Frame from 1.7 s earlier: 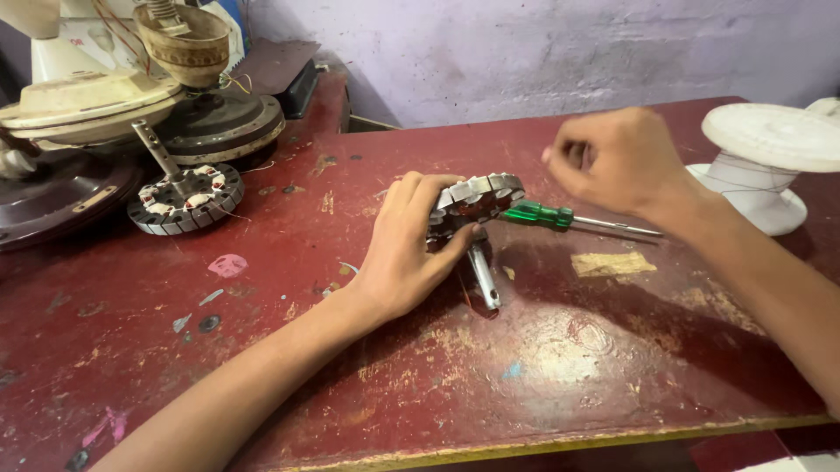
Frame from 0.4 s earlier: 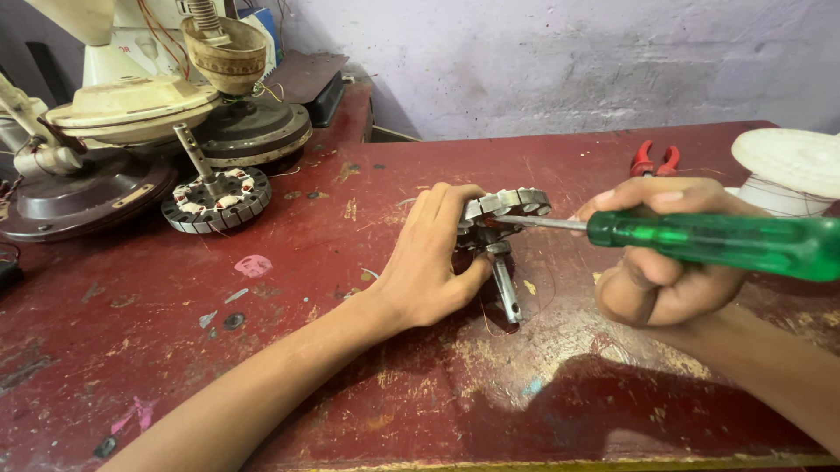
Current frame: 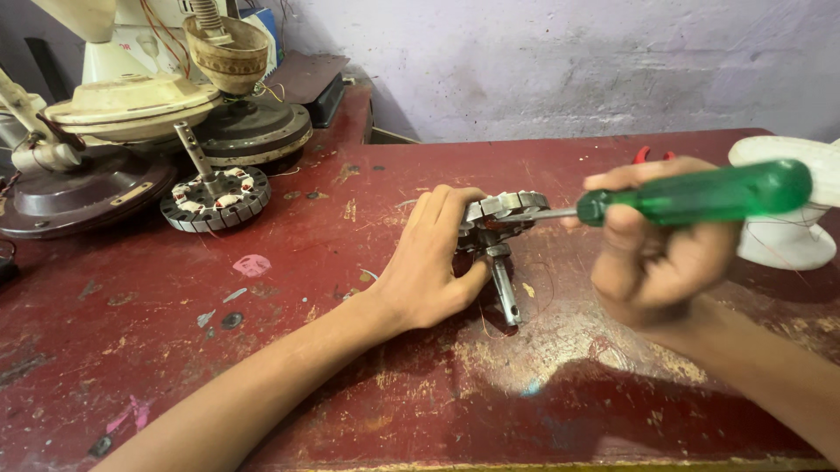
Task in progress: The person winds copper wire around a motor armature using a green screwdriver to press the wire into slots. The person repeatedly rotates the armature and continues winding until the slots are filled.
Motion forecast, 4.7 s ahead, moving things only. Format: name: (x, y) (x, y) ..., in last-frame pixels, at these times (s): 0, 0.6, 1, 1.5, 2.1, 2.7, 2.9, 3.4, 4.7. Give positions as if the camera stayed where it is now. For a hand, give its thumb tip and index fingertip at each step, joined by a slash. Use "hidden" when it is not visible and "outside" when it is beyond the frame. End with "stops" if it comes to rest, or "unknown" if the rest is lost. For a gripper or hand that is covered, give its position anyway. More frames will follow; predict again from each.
green-handled screwdriver: (643, 205) (549, 340) (651, 200) (605, 202) (579, 209) (655, 172) (590, 204) (648, 173) (662, 186)
left hand: (477, 263)/(481, 199) (479, 262)/(485, 202) (484, 266)/(491, 201) (494, 243)/(490, 200) (489, 249)/(492, 206) (484, 237)/(491, 210) (485, 242)/(489, 210) (489, 263)/(489, 205) (473, 263)/(473, 219)
right hand: (626, 219)/(650, 177) (517, 321)/(556, 322) (621, 181)/(632, 178) (570, 211)/(573, 198) (538, 218)/(535, 197) (540, 204)/(544, 200) (516, 219)/(520, 215) (540, 204)/(539, 206) (554, 210)/(542, 213)

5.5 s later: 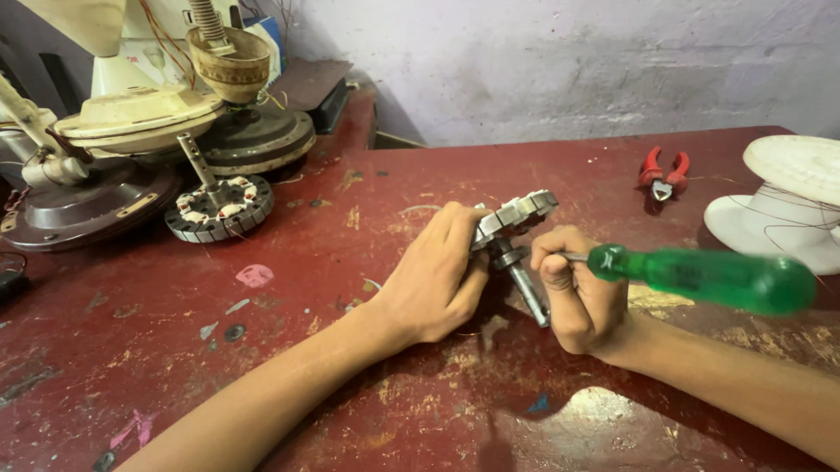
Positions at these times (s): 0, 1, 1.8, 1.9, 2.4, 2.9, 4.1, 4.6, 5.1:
motor armature with steel shaft: (509, 226) (488, 235) (485, 233) (488, 234) (489, 231) (486, 233) (501, 226) stops
green-handled screwdriver: (650, 269) (530, 213) (546, 226) (544, 228) (597, 221) (559, 237) (619, 349) (614, 331) (632, 314)
left hand: (479, 262)/(489, 221) (469, 253)/(470, 212) (467, 249)/(463, 209) (467, 249)/(465, 210) (463, 253)/(461, 213) (467, 254)/(466, 215) (474, 250)/(472, 210) stops
right hand: (553, 258)/(539, 265) (547, 236)/(545, 246) (578, 250)/(566, 263) (568, 249)/(559, 262) (573, 242)/(568, 268) (556, 245)/(555, 266) (545, 268)/(543, 261) (542, 259)/(535, 248) (552, 249)/(554, 237)

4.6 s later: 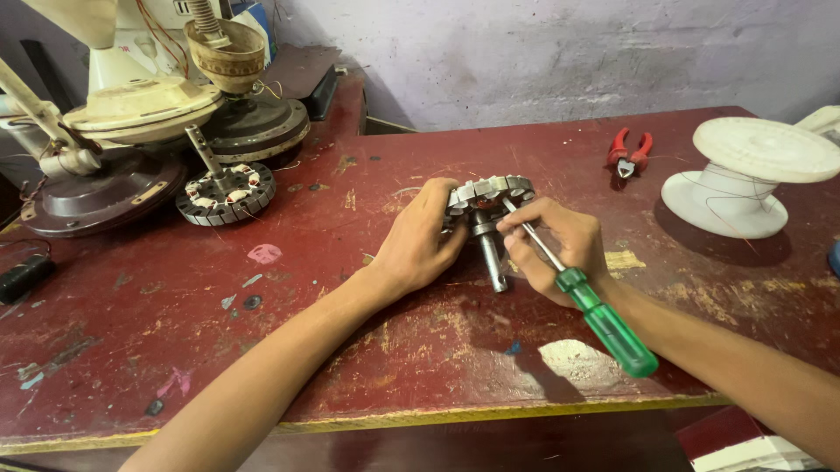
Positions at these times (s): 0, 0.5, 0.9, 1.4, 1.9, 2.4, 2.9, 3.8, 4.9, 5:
green-handled screwdriver: (580, 291) (596, 276) (586, 281) (588, 280) (590, 281) (603, 267) (569, 306) (572, 300) (573, 291) (573, 290)
right hand: (520, 231)/(513, 221) (528, 222)/(530, 212) (517, 218)/(523, 212) (515, 220)/(518, 219) (519, 222)/(519, 220) (523, 217)/(524, 216) (511, 235)/(513, 225) (513, 225)/(513, 215) (508, 223)/(505, 215) (507, 224)/(504, 216)

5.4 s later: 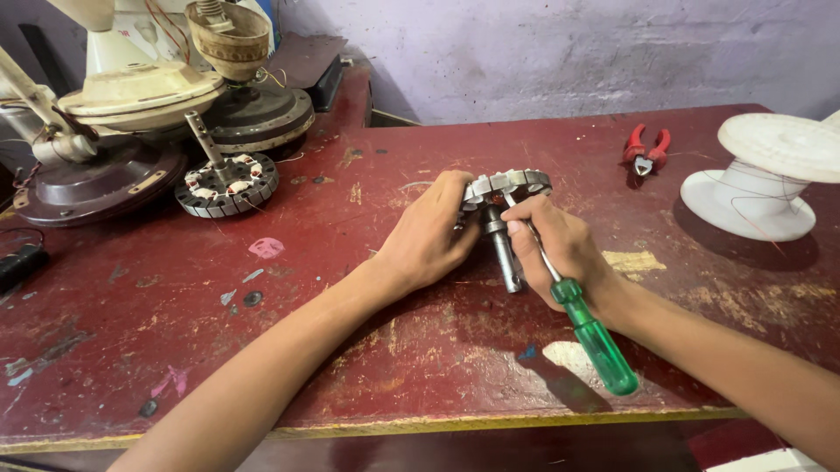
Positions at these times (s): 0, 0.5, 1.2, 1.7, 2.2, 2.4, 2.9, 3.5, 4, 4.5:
green-handled screwdriver: (574, 303) (573, 303) (592, 299) (603, 278) (588, 296) (610, 294) (709, 194) (595, 166) (580, 194) (593, 191)
right hand: (518, 225)/(516, 214) (517, 226)/(515, 213) (519, 226)/(515, 218) (523, 214)/(517, 212) (525, 220)/(522, 214) (545, 219)/(542, 217) (671, 144)/(647, 153) (602, 187)/(601, 190) (599, 186)/(610, 194) (608, 199)/(622, 192)

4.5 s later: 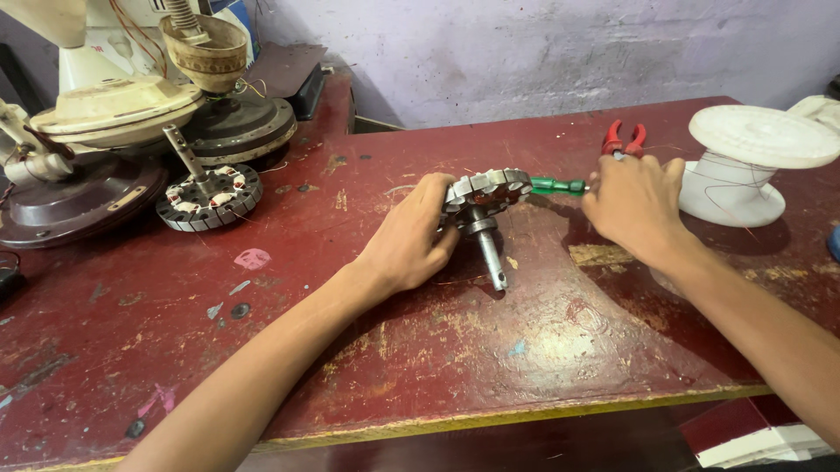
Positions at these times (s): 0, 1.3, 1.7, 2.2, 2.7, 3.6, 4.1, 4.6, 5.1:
green-handled screwdriver: (576, 187) (585, 229) stops
left hand: (452, 229)/(455, 187) (440, 237)/(450, 186) (448, 235)/(452, 187) (459, 229)/(454, 185) (467, 220)/(458, 185) (487, 248)/(487, 218) (488, 246)/(485, 209) (486, 254)/(495, 202) (480, 259)/(507, 197)
right hand: (591, 195)/(605, 187) (519, 245)/(548, 264) (621, 157)/(638, 184) (671, 125)/(689, 116) (517, 241)/(519, 230) (479, 157)/(493, 159) (490, 139)/(501, 149) (490, 127)/(501, 135) (474, 145)/(490, 141)

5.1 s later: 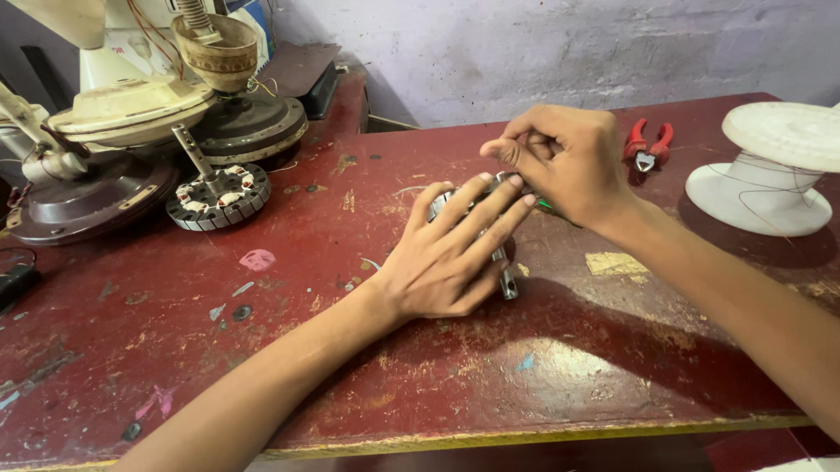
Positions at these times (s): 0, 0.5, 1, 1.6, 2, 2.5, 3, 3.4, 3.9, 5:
left hand: (495, 264)/(525, 199) (498, 263)/(528, 189) (504, 262)/(528, 195) (502, 251)/(529, 200) (493, 247)/(499, 154) (471, 240)/(487, 168) (474, 239)/(482, 171) (473, 242)/(481, 164) (469, 242)/(480, 177) (476, 231)/(477, 182)
right hand: (491, 143)/(508, 138) (560, 125)/(551, 139) (550, 143)/(548, 147) (556, 175)/(553, 173) (527, 185)/(531, 184) (512, 204)/(524, 199) (493, 210)/(498, 209) (488, 223)/(488, 219) (485, 238)/(487, 237) (476, 282)/(487, 286)

